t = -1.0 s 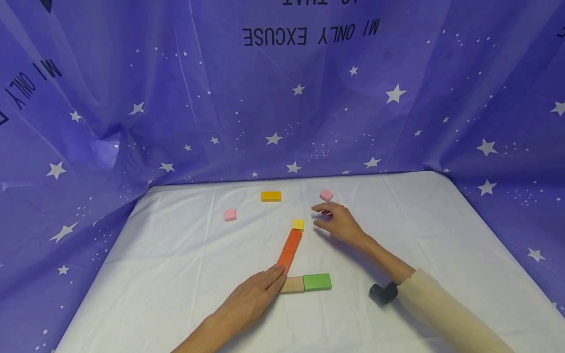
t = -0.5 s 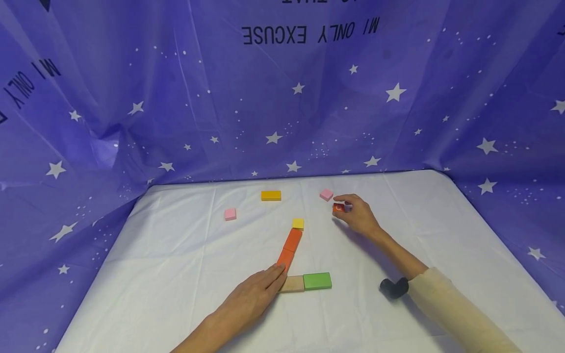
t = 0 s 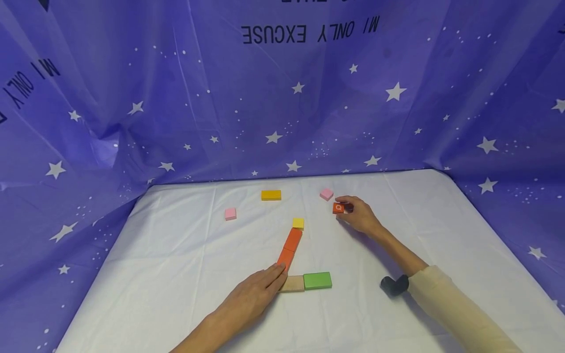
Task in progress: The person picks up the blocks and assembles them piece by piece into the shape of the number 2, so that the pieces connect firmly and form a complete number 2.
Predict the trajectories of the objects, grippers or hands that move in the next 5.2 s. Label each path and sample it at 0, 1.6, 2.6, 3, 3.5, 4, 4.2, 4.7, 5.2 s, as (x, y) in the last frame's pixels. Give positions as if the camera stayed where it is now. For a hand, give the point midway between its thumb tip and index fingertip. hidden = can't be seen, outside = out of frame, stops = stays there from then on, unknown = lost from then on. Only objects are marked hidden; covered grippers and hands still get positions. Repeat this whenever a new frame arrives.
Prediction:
small red block with white letter: (338, 209) (316, 211) (304, 211) (301, 212) stops
right hand: (337, 208) (314, 211) (302, 210) stops

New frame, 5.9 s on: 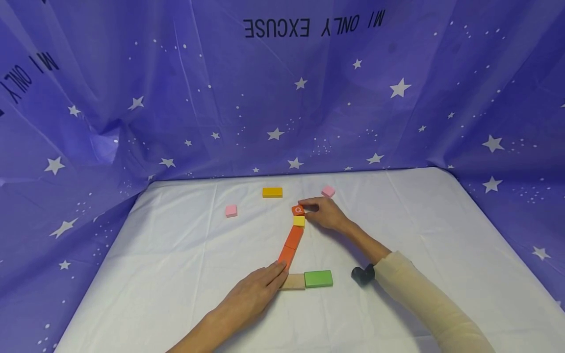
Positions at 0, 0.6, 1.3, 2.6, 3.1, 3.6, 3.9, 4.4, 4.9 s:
small pink square block: (328, 191) (328, 191) (328, 192) (327, 192) (321, 189) (310, 189) (303, 191) (296, 195) (293, 198)
right hand: (301, 209) (316, 194) (331, 190) (329, 192) (323, 189) (311, 189) (305, 190) (296, 195) (294, 197)

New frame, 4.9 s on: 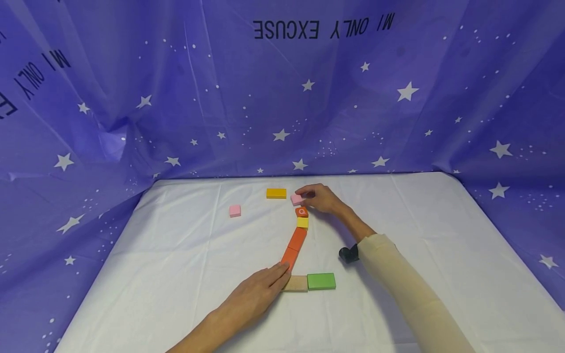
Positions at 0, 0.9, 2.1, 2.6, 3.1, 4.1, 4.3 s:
right hand: (298, 199) (299, 201) (300, 201) (302, 194) (300, 198) (295, 217) (296, 218)

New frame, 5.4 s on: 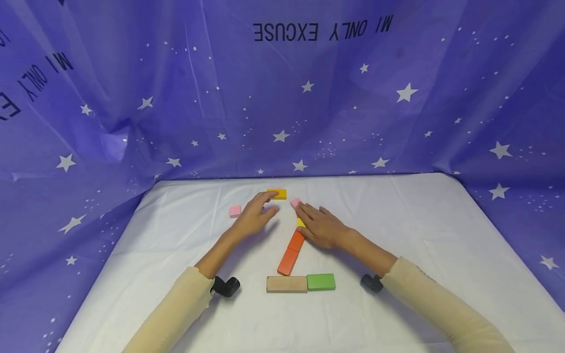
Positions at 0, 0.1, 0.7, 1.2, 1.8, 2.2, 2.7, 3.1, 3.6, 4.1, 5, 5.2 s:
left hand: (276, 201) (275, 196) (274, 192) (275, 193) (275, 196) (277, 199) (278, 199) (278, 199) (278, 199) (279, 199) (255, 191) (243, 193)

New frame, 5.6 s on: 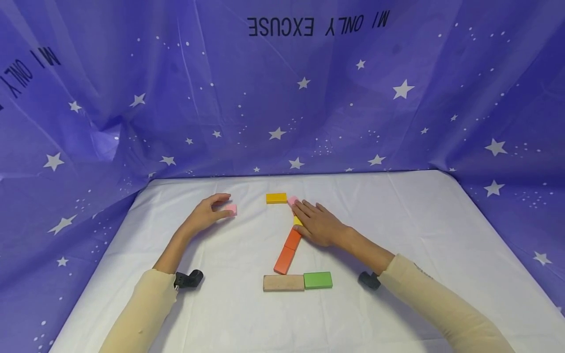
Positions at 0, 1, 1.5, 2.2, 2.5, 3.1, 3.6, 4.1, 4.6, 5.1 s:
small pink square block: (231, 210) (231, 209) (232, 208) (248, 200) (254, 199) (259, 198) stops
left hand: (229, 204) (230, 211) (231, 208) (247, 201) (253, 200) (258, 199) stops

